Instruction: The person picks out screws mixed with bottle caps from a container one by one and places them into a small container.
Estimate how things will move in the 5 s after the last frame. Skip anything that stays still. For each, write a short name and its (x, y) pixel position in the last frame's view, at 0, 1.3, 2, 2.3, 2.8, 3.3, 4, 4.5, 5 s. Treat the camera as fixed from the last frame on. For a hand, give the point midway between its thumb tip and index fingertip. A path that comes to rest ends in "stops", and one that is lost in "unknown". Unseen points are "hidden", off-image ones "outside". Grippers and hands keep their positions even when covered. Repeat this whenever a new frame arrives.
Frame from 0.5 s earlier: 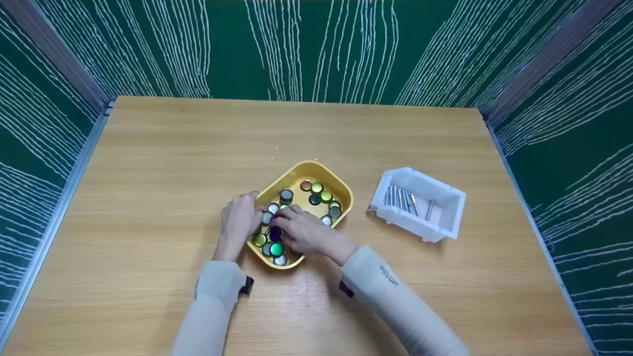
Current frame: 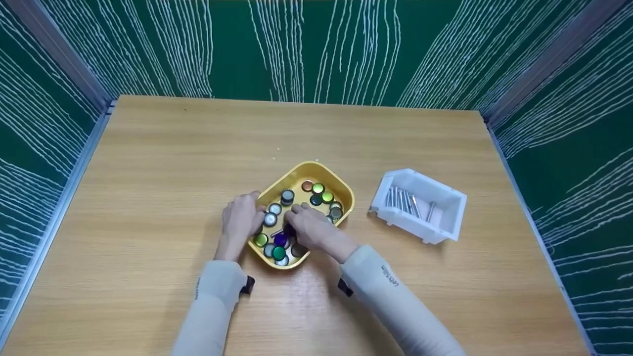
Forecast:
silver metal screw: (276, 233) (285, 224) (286, 214) (288, 205) (294, 195) (326, 177) (395, 164) (425, 179) (423, 194)
right hand: (306, 226) (315, 225) (310, 216) (310, 210) (314, 201) (340, 187) (404, 174) (437, 189) (436, 206)

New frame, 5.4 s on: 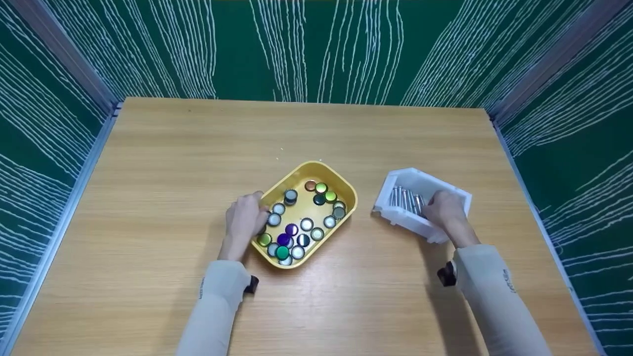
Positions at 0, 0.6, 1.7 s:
left hand: (278, 204) (279, 201) (279, 189)
right hand: (440, 208) (437, 200) (434, 185)

